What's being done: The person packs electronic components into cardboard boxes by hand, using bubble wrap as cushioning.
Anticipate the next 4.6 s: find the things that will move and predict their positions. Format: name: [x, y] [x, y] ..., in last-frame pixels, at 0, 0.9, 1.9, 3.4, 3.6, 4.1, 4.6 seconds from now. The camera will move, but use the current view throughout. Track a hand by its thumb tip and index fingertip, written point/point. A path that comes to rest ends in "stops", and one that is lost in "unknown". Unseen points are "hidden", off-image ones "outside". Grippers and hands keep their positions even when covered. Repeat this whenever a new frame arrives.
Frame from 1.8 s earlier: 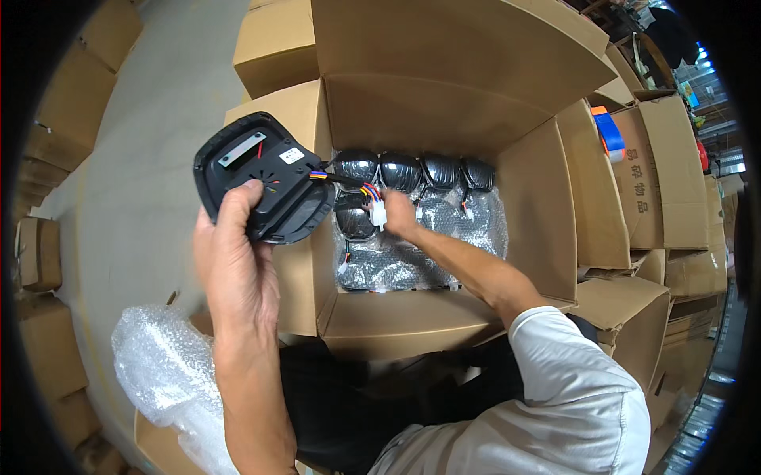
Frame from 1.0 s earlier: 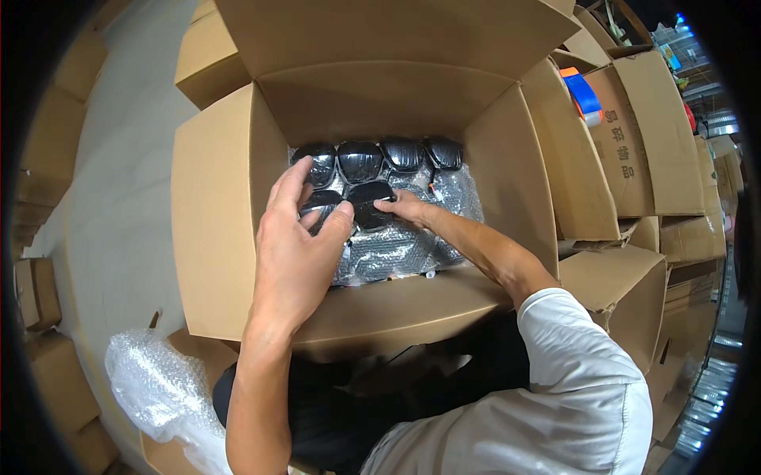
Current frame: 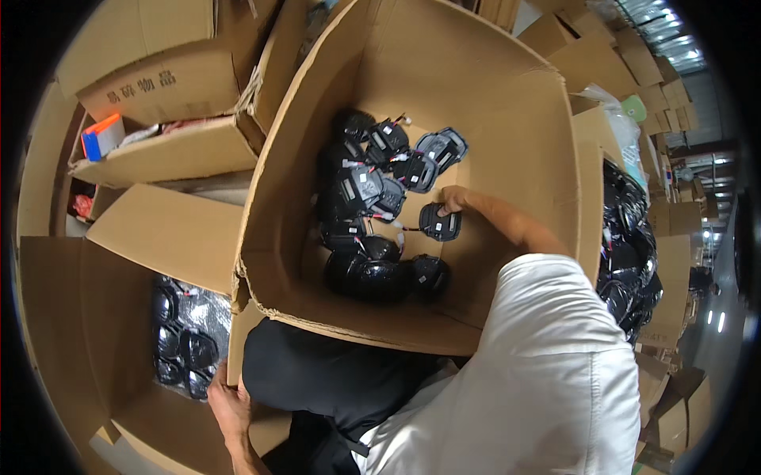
black plastic module with wires: [440, 221] [433, 276] [237, 390] [197, 311] stops
black plastic module with wires: [428, 275] hidden [190, 347] [145, 371] [161, 310] [222, 232] [218, 244]
left hand: [248, 369]/[234, 359] [245, 365]/[226, 353] [178, 404]/[179, 365] [152, 420]/[128, 422] [167, 408]/[140, 397] [173, 410]/[149, 401] [181, 414]/[156, 404]
right hand: [439, 217]/[449, 206] [435, 282]/[431, 275] outside/[174, 437] [107, 381]/[131, 384] [146, 340]/[146, 330] [207, 248]/[208, 223] [213, 257]/[204, 233]

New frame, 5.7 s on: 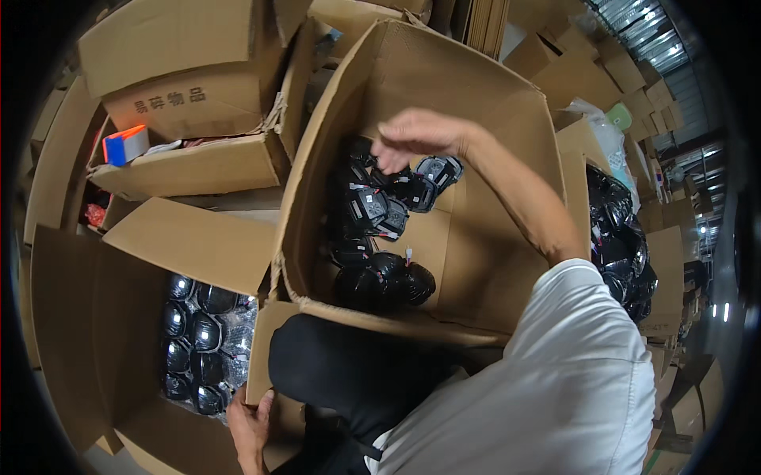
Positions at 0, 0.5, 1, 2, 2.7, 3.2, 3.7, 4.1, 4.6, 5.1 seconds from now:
black plastic module with wires: hidden [395, 161] [388, 179] hidden [226, 421] [223, 438] stops
black plastic module with wires: hidden hidden hidden [187, 472] outside outside [175, 390] [257, 366] [246, 382] [246, 382]
left hand: [269, 394]/[257, 385] [268, 396]/[256, 389] [267, 403]/[252, 393] [151, 460]/[148, 419] outside outside [170, 450]/[152, 443] [173, 455]/[154, 449] [228, 406]/[213, 388] [274, 367]/[252, 360]
right hand: [382, 126]/[378, 154] [395, 166]/[416, 162] [387, 184]/[390, 183] [235, 470]/outside [227, 398]/[230, 371] [233, 403]/[228, 384] [188, 391]/[185, 376] [259, 358]/[272, 351] [134, 360]/[155, 348] [384, 209]/[394, 189]

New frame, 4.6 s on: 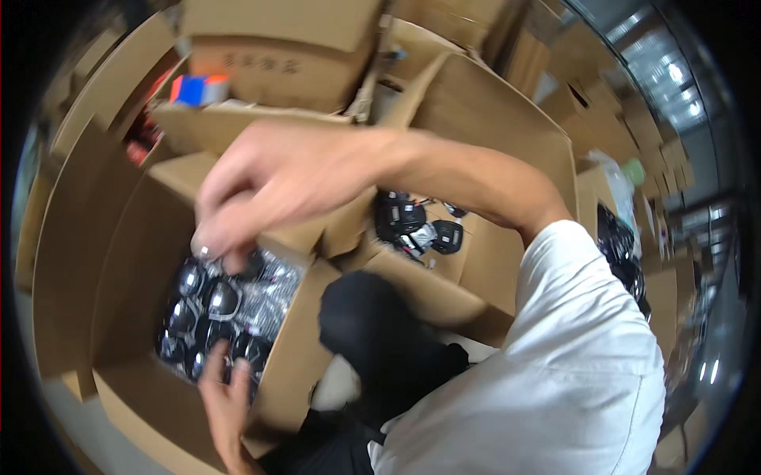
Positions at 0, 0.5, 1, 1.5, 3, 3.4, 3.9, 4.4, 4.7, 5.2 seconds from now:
black plastic module with wires: [404, 215] [406, 220] [412, 224] [477, 113] [265, 307] [279, 305] [249, 333] stops
black plastic module with wires: [423, 235] [423, 235] [426, 246] [461, 160] [123, 429] [132, 417] [180, 340] [287, 281] [289, 282] [294, 267]
left hand: [243, 364]/[227, 344] [304, 332]/[278, 323] [303, 331]/[279, 321] [273, 317]/[246, 298] [139, 422]/[125, 406] [143, 408]/[130, 394] [190, 367]/[163, 342] [176, 374]/[157, 357] stops
right hand: [207, 252]/[222, 258] [417, 218]/[426, 203] [419, 229]/[419, 225] [491, 128]/[458, 124] [256, 294]/[258, 298] [272, 301]/[279, 279] [177, 339]/[179, 334] [262, 273]/[275, 272] [262, 274]/[275, 272] [263, 266]/[276, 262]

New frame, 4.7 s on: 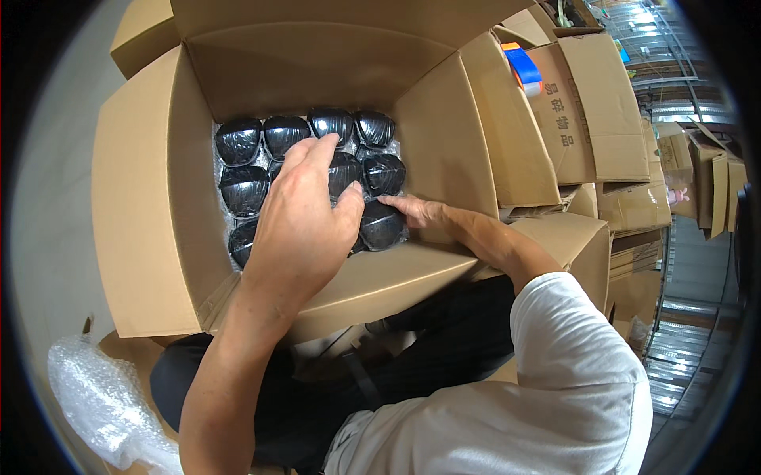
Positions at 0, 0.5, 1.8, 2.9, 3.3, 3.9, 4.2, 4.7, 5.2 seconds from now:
black plastic module with wires: [380, 224] [404, 221] hidden [399, 217] stops
clear bubble wrap sheet: hidden hidden hidden hidden [297, 449] [386, 457] [457, 397] [488, 410] [409, 243]
left hand: [349, 186]/[327, 144] [342, 181]/[321, 142] [336, 187]/[303, 145] outside [407, 407]/[402, 404] [453, 442]/[434, 429] [305, 427]/[293, 405] outside [170, 189]/[182, 159]
right hand: [377, 197]/[375, 205] [392, 195]/[396, 202] [367, 236]/[349, 211] outside/[156, 410] [344, 393]/[324, 325] [469, 360]/[470, 348] [559, 327]/[585, 336] [579, 281]/[590, 274] [535, 182]/[546, 169]

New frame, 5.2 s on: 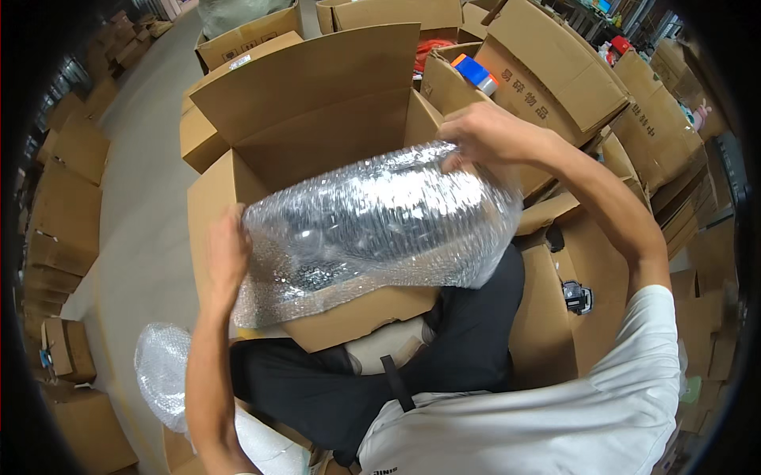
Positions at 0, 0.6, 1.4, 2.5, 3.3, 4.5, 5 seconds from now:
clear bubble wrap sheet: [375, 232] [334, 194] [356, 235] [359, 228] [353, 217] stops
black plastic module with wires: hidden hidden hidden hidden [506, 277] [518, 297] [592, 219]
black plastic module with wires: hidden hidden hidden hidden [540, 320] [539, 323] [622, 284]
left hand: [238, 224]/[243, 209] [296, 250]/[293, 250] [313, 284]/[310, 284] [336, 285]/[331, 280] [424, 270]/[414, 261] [427, 266]/[423, 250] [535, 245]/[536, 188]
right hand: [456, 159]/[458, 145] [415, 208]/[417, 208] [389, 175]/[404, 168] [394, 202]/[396, 195] [551, 283]/[554, 278] [517, 334]/[519, 331] [619, 262]/[622, 254]

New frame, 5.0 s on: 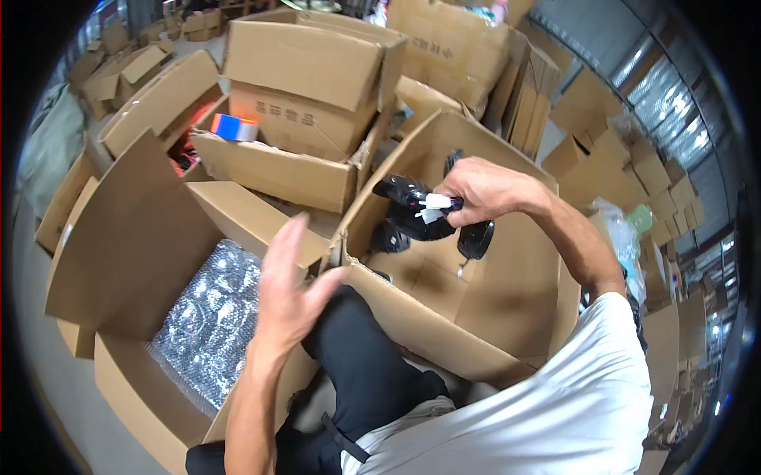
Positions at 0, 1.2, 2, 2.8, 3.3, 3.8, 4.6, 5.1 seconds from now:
black plastic module with wires: [422, 220] [203, 409] [172, 470] [168, 339] [152, 341] stops
black plastic module with wires: [402, 194] [189, 313] [138, 342] [118, 408] [113, 395] [105, 290] [169, 308] [169, 308]
black plastic module with wires: [474, 235] hidden [165, 380] [166, 448] [154, 433] [172, 408] [138, 395] [144, 355]
left hand: [340, 274]/[303, 221] [131, 358]/[141, 350] [117, 365]/[121, 361] [110, 453]/[116, 447] [106, 435]/[110, 429] [142, 385]/[147, 378] [113, 395]/[113, 383] [141, 372]/[130, 356]
right hand: [455, 217]/[455, 207] [75, 309]/[92, 309] [206, 454]/[189, 445] [175, 341]/[178, 344] [138, 357]/[154, 383] [107, 266]/[109, 280] [170, 314]/[192, 337] [154, 343]/[159, 351]

